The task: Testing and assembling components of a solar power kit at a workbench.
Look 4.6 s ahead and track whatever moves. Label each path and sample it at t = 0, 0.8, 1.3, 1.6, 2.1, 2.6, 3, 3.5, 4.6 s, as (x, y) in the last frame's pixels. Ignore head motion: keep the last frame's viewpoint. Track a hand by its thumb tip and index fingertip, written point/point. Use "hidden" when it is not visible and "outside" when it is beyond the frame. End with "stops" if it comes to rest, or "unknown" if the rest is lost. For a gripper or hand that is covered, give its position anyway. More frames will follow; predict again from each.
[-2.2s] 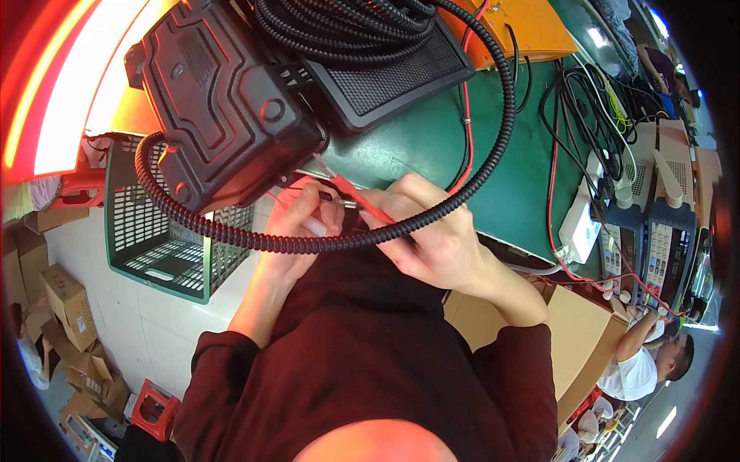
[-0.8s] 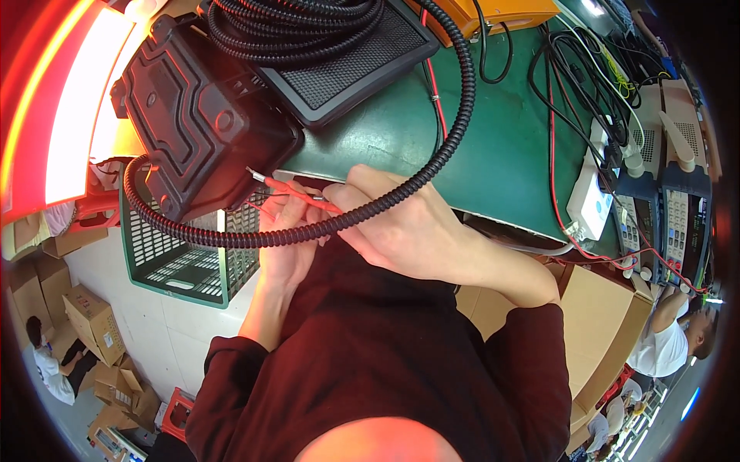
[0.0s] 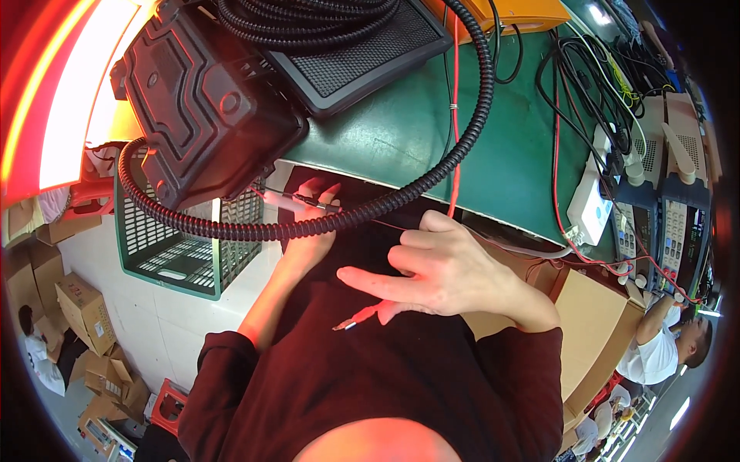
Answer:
black plastic case with solar panel lid: (249, 81) (249, 81) (249, 81) (249, 81) (249, 81) (249, 81) (262, 89) (310, 66) (337, 89)
coiled black corrugated cable: (306, 16) (306, 16) (306, 16) (306, 16) (306, 16) (306, 16) (306, 16) outside (277, 13)
red test lead: (454, 191) (484, 197) (483, 190) (477, 187) (460, 193) stops
red wire with white fuse holder: (281, 201) (240, 213) (243, 214) (242, 216) (258, 195) (268, 188) hidden hidden hidden
left hand: (334, 208)/(334, 190) (342, 238)/(335, 223) (346, 231)/(333, 216) (350, 230)/(330, 221) (332, 208)/(339, 190) (130, 236)/(102, 186) (168, 148)/(214, 46) (261, 177)/(276, 15) (292, 192)/(386, 84)
right hand: (383, 313)/(351, 276) (394, 248)/(396, 231) (391, 242)/(395, 233) (392, 241)/(406, 238) (401, 282)/(393, 270) (346, 243)/(343, 229) (351, 248)/(346, 235) (355, 253)/(342, 232) (356, 241)/(369, 237)

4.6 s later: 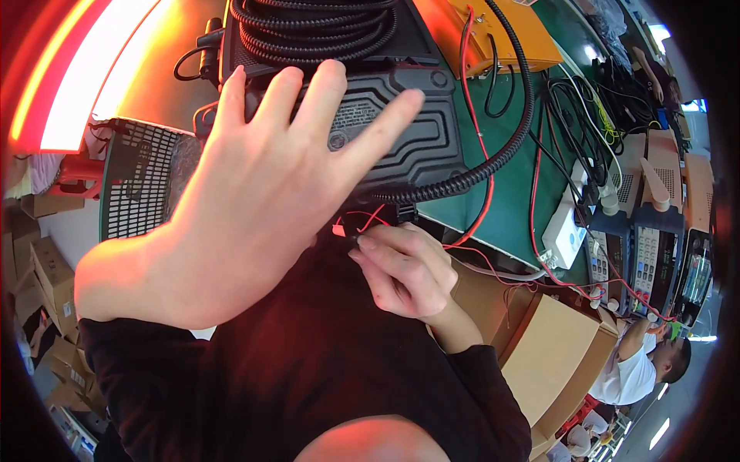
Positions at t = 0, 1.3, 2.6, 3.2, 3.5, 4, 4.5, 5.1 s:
black plastic case with solar panel lid: (353, 104) (373, 116) (360, 110) (379, 99) (357, 114) (360, 104) (354, 102) (348, 89)
coiled black corrugated cable: (314, 25) (314, 5) (323, 10) (323, 10) (323, 10) (323, 10) (309, 8) outside
small black USB plug: (353, 231) hidden hidden hidden (408, 340) hidden hidden hidden
left hand: (297, 192)/(399, 106) (341, 173)/(444, 46) (345, 203)/(421, 41) (360, 215)/(430, 45) (374, 229)/(425, 61) (391, 227)/(434, 74) (391, 226)/(431, 70) (359, 207)/(452, 94)
right hand: (349, 247)/(366, 241) (426, 220)/(431, 213) (304, 235)/(300, 203) (319, 233)/(358, 233) (412, 369)/(459, 340) (457, 54)/outside (365, 62)/(366, 22) unknown

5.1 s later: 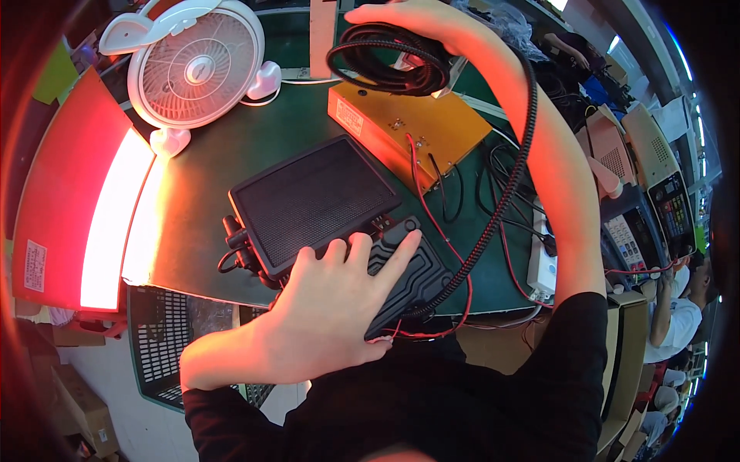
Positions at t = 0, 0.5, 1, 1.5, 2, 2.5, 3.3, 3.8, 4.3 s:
black plastic case with solar panel lid: (341, 248) (335, 234) (336, 241) (336, 241) (336, 241) (336, 241) (336, 241) (332, 242) (305, 228)
coiled black corrugated cable: (387, 60) (359, 52) (349, 51) (335, 63) (339, 60) (334, 65) (345, 55) (283, 107) (299, 121)
red wire with white fuse holder: hidden (381, 331) (381, 331) (381, 331) (381, 331) (381, 331) (381, 331) (383, 333) (366, 351)
left hand: (377, 329)/(412, 235) (360, 317)/(414, 225) (354, 114)/(331, 49) (318, 47)/outside (308, 50)/(321, 15) (304, 54)/(310, 27) (266, 147)/(240, 87) (277, 312)/(265, 276) (227, 232)/(247, 227)
right hand: (359, 10)/(387, 31) (323, 14)/(339, 16) outside (299, 6)/(312, 6) (351, 137)/(337, 117) (383, 118)/(397, 115) (358, 60)/(367, 49) (280, 143)/(271, 97) (413, 158)/(420, 127)

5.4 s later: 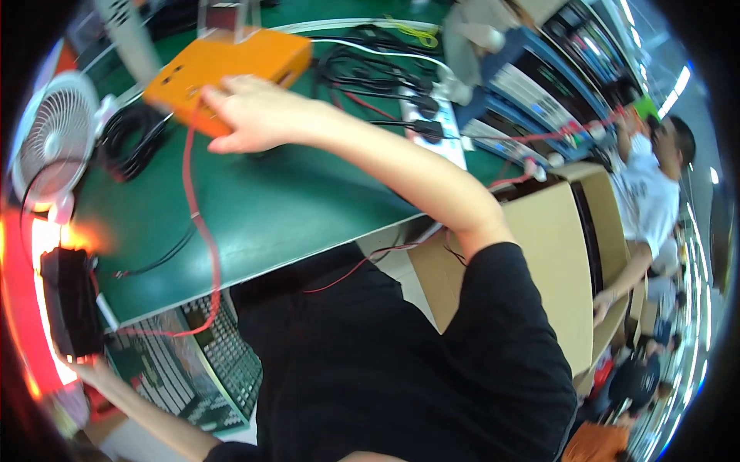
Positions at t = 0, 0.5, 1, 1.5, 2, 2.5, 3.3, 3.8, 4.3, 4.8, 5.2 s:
black plastic case with solar panel lid: (72, 303) (69, 301) (42, 293) (34, 293) (48, 277) (70, 222) (89, 132) hidden outside hidden hidden
coiled black corrugated cable: (129, 139) (129, 139) (129, 139) (129, 139) (134, 133) (55, 276) (81, 129) hidden hidden hidden hidden
red wire with white fuse holder: (106, 312) (101, 314) (129, 312) (111, 279) (133, 287) (129, 347) (72, 220) outside hidden hidden hidden
left hand: (59, 338)/(53, 328) (54, 343)/(52, 338) (62, 348)/(42, 354) unknown
right hand: (215, 146)/(211, 89) (203, 155)/(200, 94) (354, 302)/(350, 295) (354, 309)/(334, 291) (141, 175)/(141, 147) (40, 252)/(76, 254) (102, 195)/(67, 58) unknown

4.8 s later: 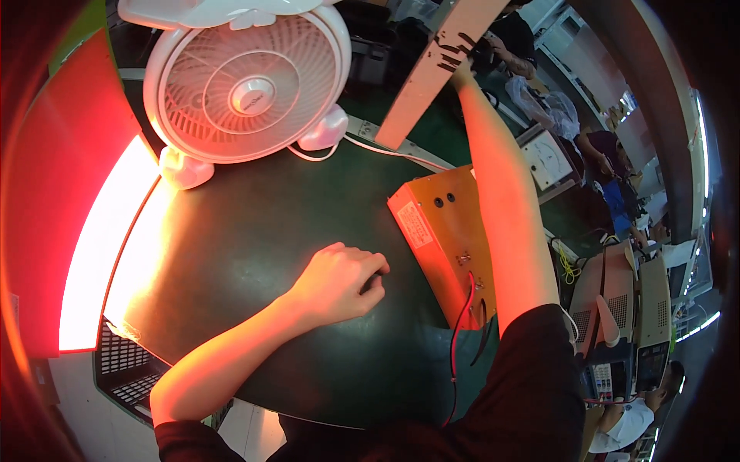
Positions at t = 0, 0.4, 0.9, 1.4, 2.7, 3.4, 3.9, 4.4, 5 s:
black plastic case with solar panel lid: hidden hidden hidden hidden (611, 124) (614, 336) (299, 302) (256, 297) (287, 352)
coiled black corrugated cable: hidden hidden hidden hidden hidden hidden (485, 358) (358, 302) (350, 320)
red test lead: (453, 370) (453, 370) (453, 370) (453, 370) (453, 370) (453, 370) (453, 370) (453, 370) (431, 336)
red wire with white fuse holder: hidden hidden hidden hidden hidden hidden (410, 410) (382, 397) (390, 430)
left hand: (374, 281)/(380, 273) (364, 288)/(371, 276) (357, 285)/(367, 267) (362, 287)/(369, 271) (376, 271)/(397, 250) (564, 414)/(655, 336) (245, 340)/(244, 262) (210, 265)/(216, 230) (366, 453)/(381, 442)
right hand: (420, 49)/(435, 37) (405, 91)/(425, 71) (390, 83)/(391, 56) (388, 97)/(390, 81) (649, 152)/(651, 162) (646, 333)/(646, 318) (482, 255)/(486, 255) (485, 110)/(468, 144) (429, 414)/(419, 402)

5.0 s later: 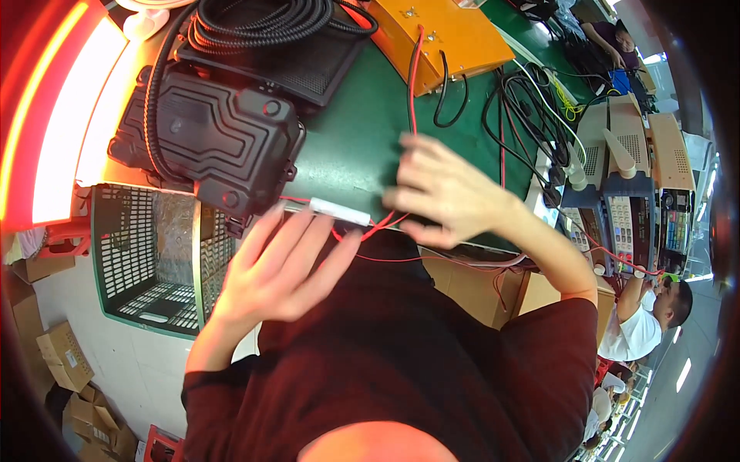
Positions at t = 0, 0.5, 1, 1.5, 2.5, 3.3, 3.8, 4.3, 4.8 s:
red test lead: (413, 129) (423, 198) (455, 151) (458, 154) stops
red wire with white fuse holder: (340, 211) (317, 208) (300, 206) (296, 201) (294, 202) (294, 204) (296, 205) (295, 216) (298, 224)
left hand: (310, 249)/(324, 224) (379, 273)/(391, 237) (349, 222)/(356, 182) (348, 229)/(362, 210) (355, 220)/(367, 204) (360, 220)/(374, 204) (360, 220)/(374, 204) (362, 223)/(374, 204) (334, 287)/(340, 280)
right hand: (408, 222)/(391, 195) (405, 283)/(408, 277) (423, 207)/(417, 193) (423, 215)/(413, 204) (425, 212)/(420, 205) (430, 210)/(422, 203) (429, 209)/(420, 202) (417, 206)/(414, 198) (436, 253)/(424, 231)

